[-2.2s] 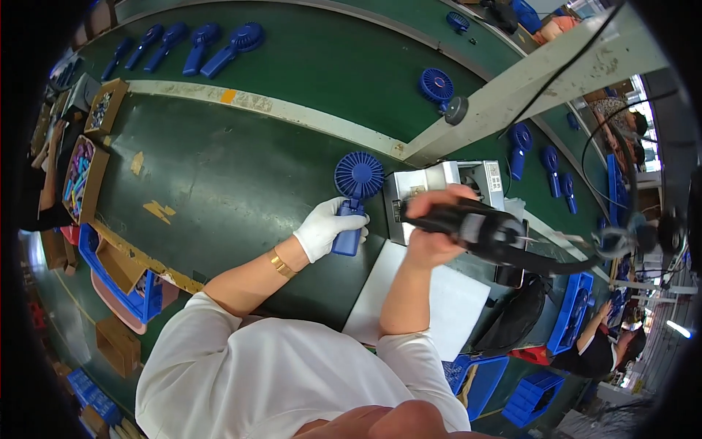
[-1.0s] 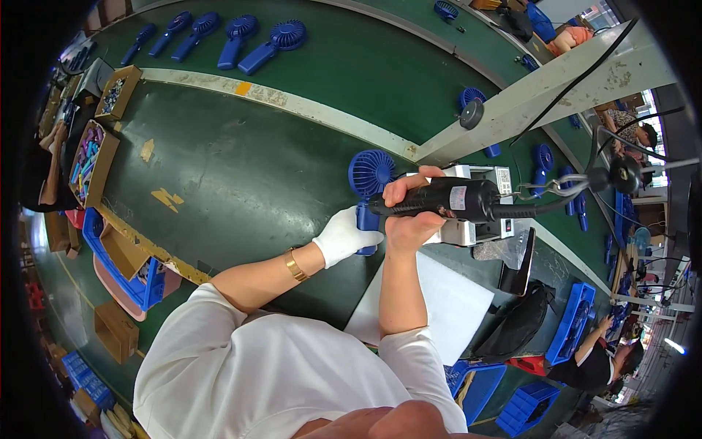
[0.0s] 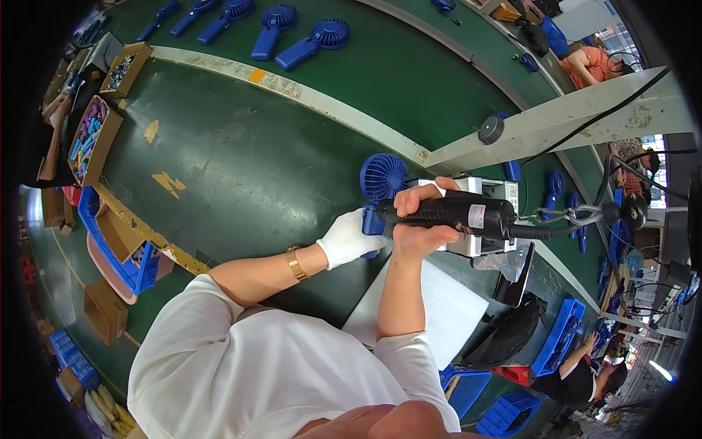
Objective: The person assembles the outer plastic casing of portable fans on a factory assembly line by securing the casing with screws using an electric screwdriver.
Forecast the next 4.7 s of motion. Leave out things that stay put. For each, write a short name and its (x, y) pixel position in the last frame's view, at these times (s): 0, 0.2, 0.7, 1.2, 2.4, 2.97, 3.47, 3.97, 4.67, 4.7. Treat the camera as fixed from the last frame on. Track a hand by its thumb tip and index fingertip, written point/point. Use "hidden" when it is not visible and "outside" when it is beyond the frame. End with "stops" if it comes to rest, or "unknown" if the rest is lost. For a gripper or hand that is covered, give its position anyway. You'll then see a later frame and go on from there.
black electric screwdriver: (461, 214) (458, 213) (462, 211) (446, 214) (480, 215) (484, 226) (481, 213) (426, 212) (491, 230) (485, 222)
blue portable fan: (380, 195) (380, 196) (380, 195) (379, 196) (531, 174) stops
blue portable fan: (317, 42) (317, 42) (317, 42) (317, 42) (370, 45) (370, 150) (397, 199) (387, 196) (392, 204) (392, 202)
blue portable fan: (273, 29) (273, 29) (273, 29) (273, 29) (328, 32) (281, 98) stops
left hand: (384, 240)/(374, 230) (385, 240)/(375, 230) (381, 239)/(375, 228) (385, 240)/(374, 229) (356, 69)/(345, 57) (355, 186)/(345, 157) (383, 220)/(382, 211) (378, 218)/(379, 209) (388, 233)/(384, 212) (388, 234)/(384, 213)
right hand: (455, 245)/(438, 176) (453, 243)/(436, 176) (461, 242)/(442, 175) (440, 246)/(426, 184) (426, 211)/(471, 183) (454, 225)/(482, 191) (473, 238)/(464, 179) (390, 230)/(409, 176) (469, 243)/(488, 197) (464, 238)/(483, 193)

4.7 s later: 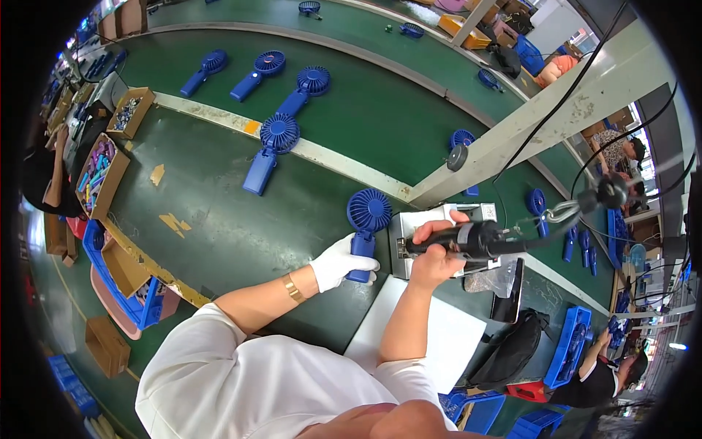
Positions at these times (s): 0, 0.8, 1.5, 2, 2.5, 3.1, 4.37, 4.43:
black electric screwdriver: (461, 240) (442, 237) (424, 231) (458, 240) (451, 230) (445, 230) (463, 238) (464, 241)
blue portable fan: (365, 227) (367, 228) (367, 227) (501, 194) stops
blue portable fan: (306, 90) (306, 90) (306, 90) (349, 103) (360, 223) stops
left hand: (377, 265)/(373, 246) (379, 266)/(374, 260) (378, 264)/(373, 254) (349, 121)/(336, 109) (369, 249)/(368, 243) stops
right hand: (440, 255)/(458, 215) (426, 261)/(430, 203) (413, 251)/(410, 205) (422, 240)/(453, 210) (440, 250)/(437, 201) (432, 253)/(424, 204) (445, 238)/(457, 214) (441, 246)/(453, 215)

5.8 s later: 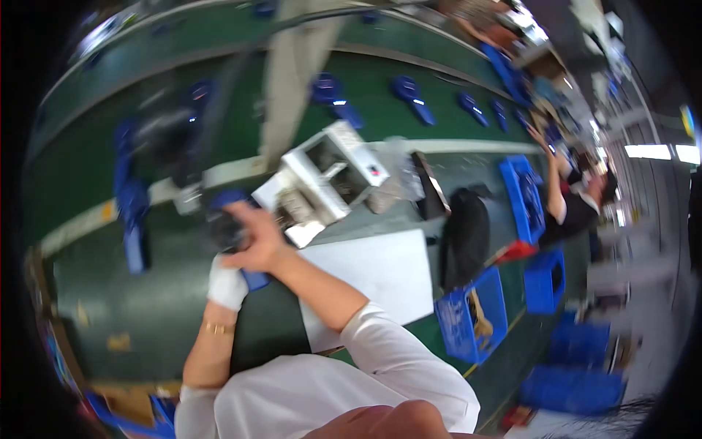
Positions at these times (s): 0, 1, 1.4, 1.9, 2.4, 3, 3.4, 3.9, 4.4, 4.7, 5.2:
black electric screwdriver: (225, 230) (304, 182) (293, 194) (279, 201) (313, 184) (301, 185) (294, 185) (264, 227) (314, 180) (293, 189) (278, 201)
blue portable fan: (238, 225) (215, 241) (199, 249) (199, 249) (167, 131) stops
left hand: (233, 251)/(240, 235) (277, 251)/(267, 244) (277, 253)/(268, 248) (274, 250)/(264, 242) (187, 144)/(169, 137) (260, 246)/(258, 240) (259, 245)/(257, 238) (251, 242)/(250, 235) (272, 255)/(262, 238) (278, 254)/(269, 245) (278, 253)/(271, 247)
right hand: (217, 267)/(222, 211) (285, 214)/(276, 160) (287, 232)/(265, 170) (282, 233)/(258, 183) (282, 217)/(296, 153) (299, 216)/(273, 164) (293, 216)/(269, 166) (231, 260)/(232, 219) (282, 206)/(295, 159) (284, 226)/(269, 168) (275, 236)/(251, 183)

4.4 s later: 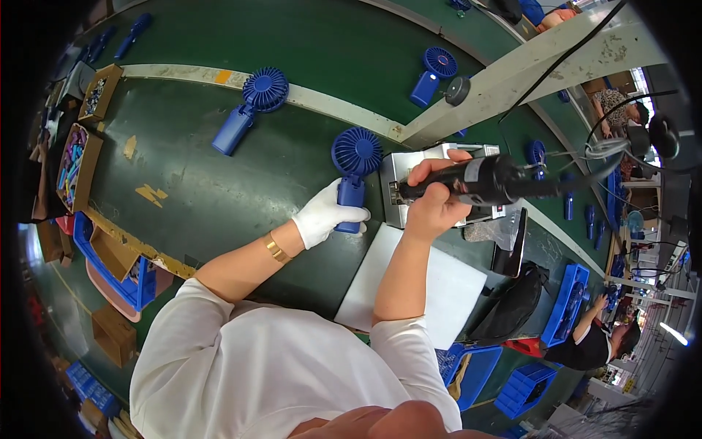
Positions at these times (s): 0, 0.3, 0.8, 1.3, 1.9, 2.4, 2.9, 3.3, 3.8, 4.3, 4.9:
black electric screwdriver: (468, 181) (450, 177) (427, 177) (479, 211) (456, 180) (456, 179) (388, 184) (418, 186) (465, 185) (435, 176) (465, 206)
blue portable fan: (252, 104) (252, 104) (252, 104) (252, 104) (283, 106) (349, 176) (347, 177) (350, 177) (353, 178) (352, 179) (348, 171)
left hand: (366, 214)/(362, 195) (370, 217)/(363, 204) (369, 217)/(364, 208) (373, 198)/(364, 172) (285, 137)/(274, 117) (361, 200)/(359, 193) (356, 200)/(355, 191) (361, 200)/(357, 195) (370, 220)/(364, 198) (371, 220)/(363, 212) (368, 203)/(361, 181)
right hand: (437, 184)/(455, 153) (435, 201)/(429, 144) (411, 203)/(404, 145) (455, 221)/(471, 172) (436, 190)/(453, 141) (450, 206)/(437, 139) (342, 211)/(368, 154) (373, 215)/(396, 156) (439, 198)/(447, 151) (424, 207)/(411, 145) (448, 232)/(445, 160)

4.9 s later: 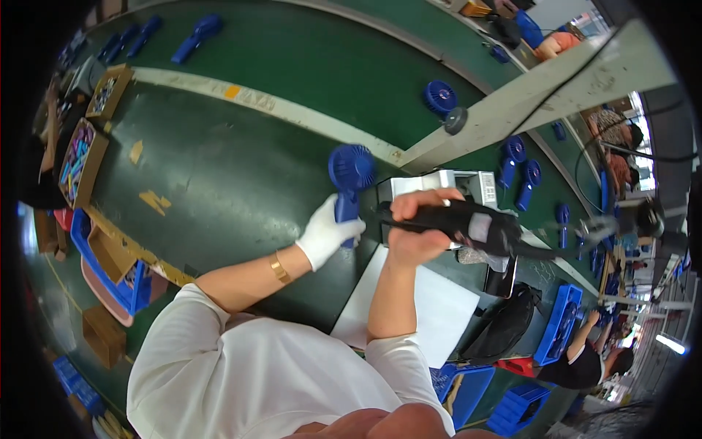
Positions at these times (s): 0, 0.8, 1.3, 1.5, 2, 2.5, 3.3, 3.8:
black electric screwdriver: (461, 224) (468, 205) (487, 228) (475, 224) (413, 183) (406, 198) (459, 192) (436, 189)
blue portable fan: (350, 188) (462, 93) stops
blue portable fan: (199, 35) (199, 35) (199, 35) (199, 35) (199, 35) (242, 32) (386, 201) (360, 194)
left hand: (367, 219)/(360, 198) (361, 200)/(365, 196) (435, 163)/(444, 159) (417, 165)/(427, 165) (258, 66)/(255, 47) (227, 48)/(223, 40) (356, 215)/(359, 206) (354, 214)/(355, 208)
right hand: (445, 248)/(443, 180) (435, 206)/(446, 177) (460, 258)/(461, 194) (441, 246)/(456, 194) (377, 195)/(433, 166) (368, 206)/(421, 168) (431, 208)/(431, 165) (424, 210)/(417, 160)

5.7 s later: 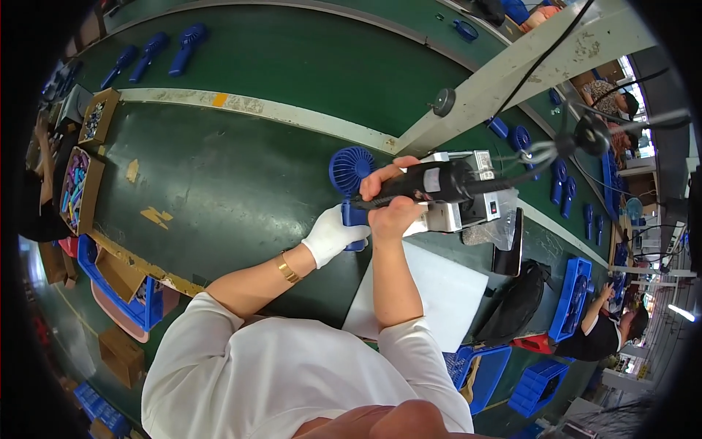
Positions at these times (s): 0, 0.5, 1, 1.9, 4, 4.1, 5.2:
black electric screwdriver: (422, 183) (380, 172) (404, 186) (424, 169) (404, 161) (404, 162) (421, 185)
blue portable fan: (353, 191) (356, 203) (384, 156) (431, 80) stops
blue portable fan: (188, 46) (188, 46) (188, 46) (291, 77) (365, 202) (365, 202) (354, 189)
left hand: (368, 228)/(363, 220) (350, 222)/(351, 206) (259, 55)/(241, 38) (289, 102)/(288, 91) (356, 215)/(360, 200) (357, 217)/(360, 201) (370, 226)/(364, 217)
right hand: (405, 209)/(399, 156) (346, 193)/(366, 160) (367, 196)/(422, 156) (391, 200)/(429, 148) (376, 185)/(426, 151) (375, 185)/(425, 151) (409, 210)/(398, 159)

